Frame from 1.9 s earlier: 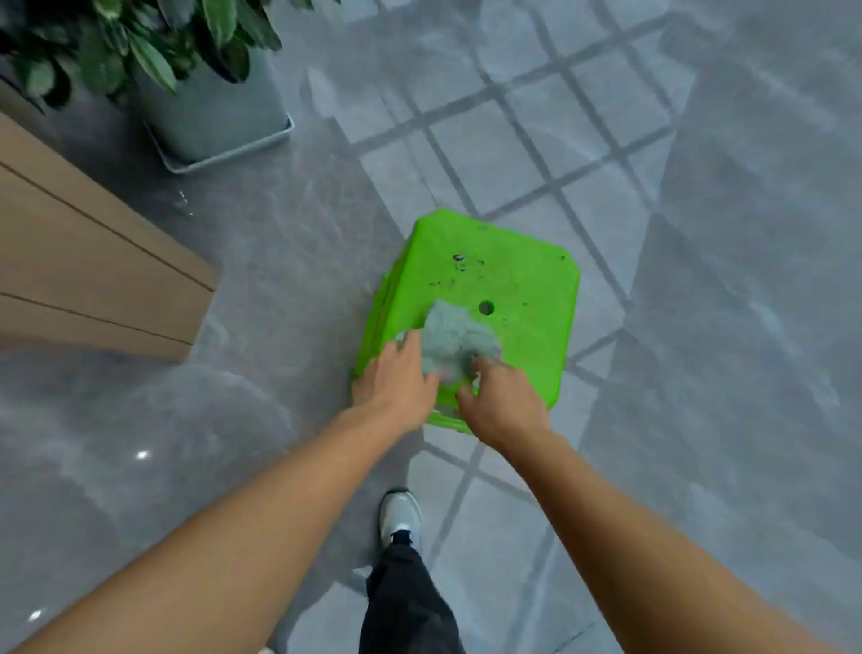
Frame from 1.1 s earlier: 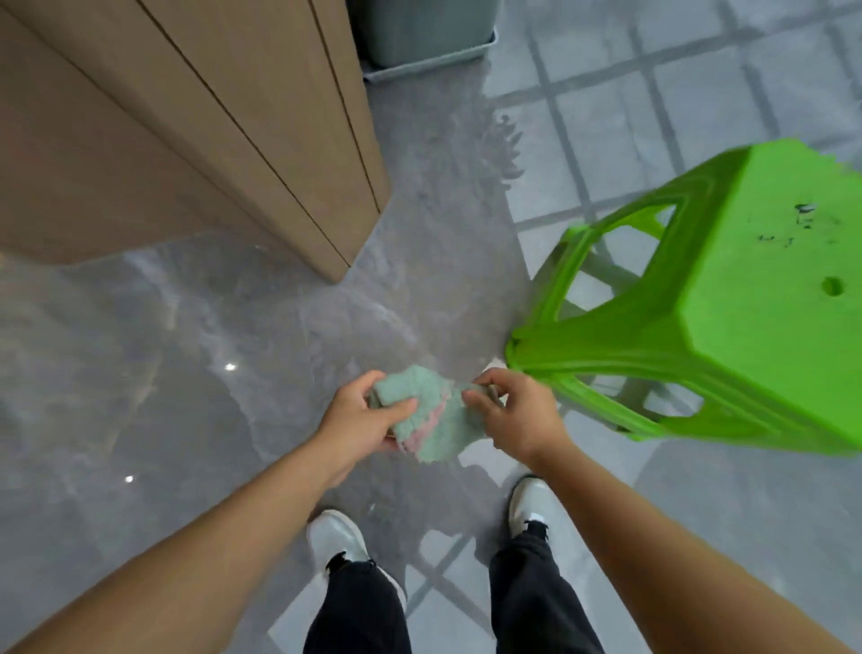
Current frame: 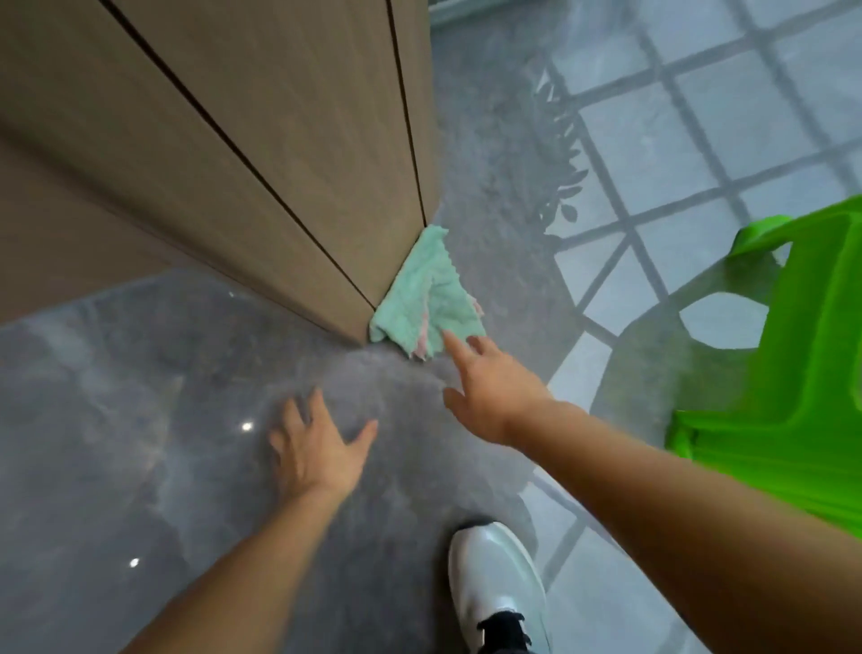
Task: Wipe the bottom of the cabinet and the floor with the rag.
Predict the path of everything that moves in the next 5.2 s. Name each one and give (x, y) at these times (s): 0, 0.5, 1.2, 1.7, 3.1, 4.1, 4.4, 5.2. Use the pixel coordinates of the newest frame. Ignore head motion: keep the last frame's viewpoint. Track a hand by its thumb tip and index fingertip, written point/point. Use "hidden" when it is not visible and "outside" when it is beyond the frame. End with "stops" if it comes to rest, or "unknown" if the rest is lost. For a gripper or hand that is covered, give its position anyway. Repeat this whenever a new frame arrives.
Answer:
green and pink rag: (426, 299) (402, 308) (409, 353) (410, 317) (451, 252) (410, 318) (438, 266) (216, 353)
left hand: (374, 424)/(312, 390) (373, 429)/(323, 398) (370, 431)/(320, 399) (371, 430)/(321, 396) (367, 424)/(318, 394) (371, 426)/(322, 394) (364, 442)/(319, 392) (239, 457)/(185, 448)
right hand: (442, 384)/(448, 327) (386, 322)/(404, 267) (426, 406)/(398, 351) (417, 319)/(437, 264) (407, 265)/(455, 193) (366, 363)/(418, 255) (397, 302)/(457, 222) (210, 383)/(208, 315)

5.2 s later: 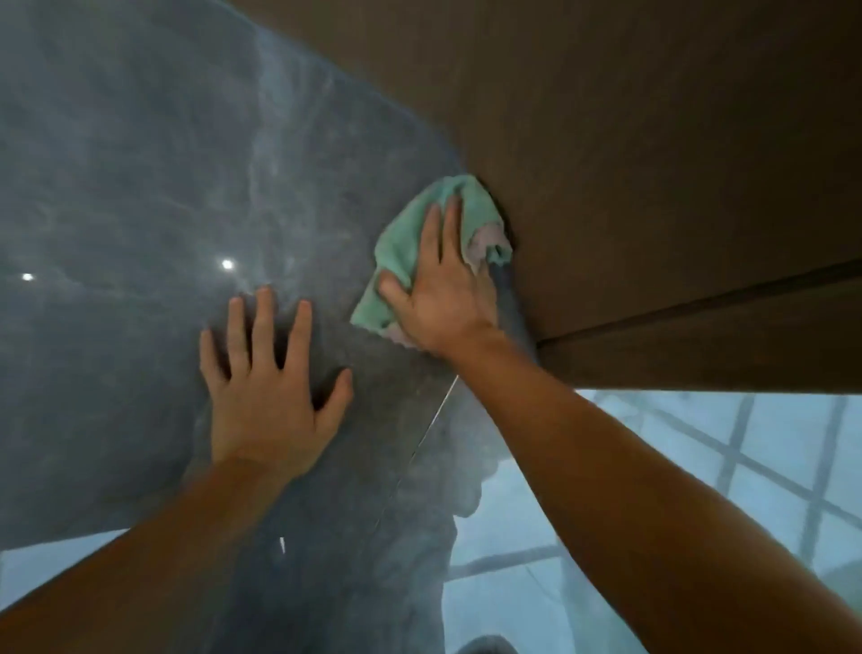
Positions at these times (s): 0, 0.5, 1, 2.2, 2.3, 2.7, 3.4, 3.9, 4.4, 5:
green and pink rag: (427, 256) (421, 246) (488, 424) (409, 284) (411, 287) (389, 323) (469, 322) (480, 329) (757, 404) (665, 404)
left hand: (341, 371)/(294, 306) (335, 370)/(293, 307) (329, 370)/(287, 306) (330, 366)/(288, 304) (331, 366)/(288, 304) (330, 366)/(286, 303) (325, 366)/(284, 303) (336, 374)/(290, 311) (478, 452)/(433, 376) (477, 449)/(433, 375)
right hand: (382, 272)/(441, 208) (376, 263)/(443, 207) (412, 438)/(498, 389) (452, 260)/(472, 211) (467, 255)/(467, 243) (388, 231)/(403, 199) (418, 354)/(447, 293) (433, 361)/(455, 298) (703, 367)/(749, 352) (616, 428)/(640, 374)

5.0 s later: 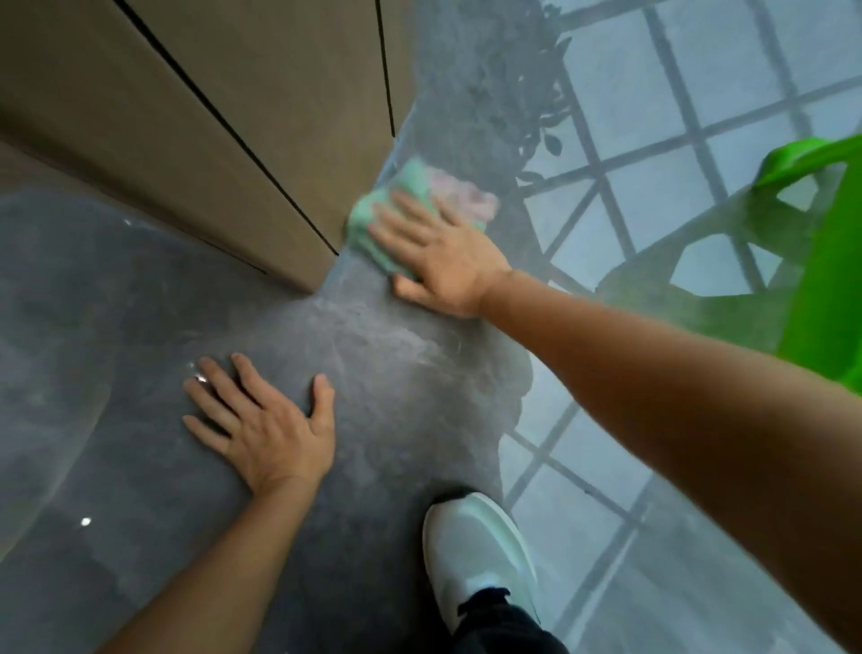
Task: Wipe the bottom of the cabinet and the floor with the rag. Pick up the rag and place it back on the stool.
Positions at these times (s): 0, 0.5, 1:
green and pink rag: (415, 216) outside hidden
left hand: (319, 382)/(238, 365) outside unknown
right hand: (398, 270)/(378, 213) outside unknown

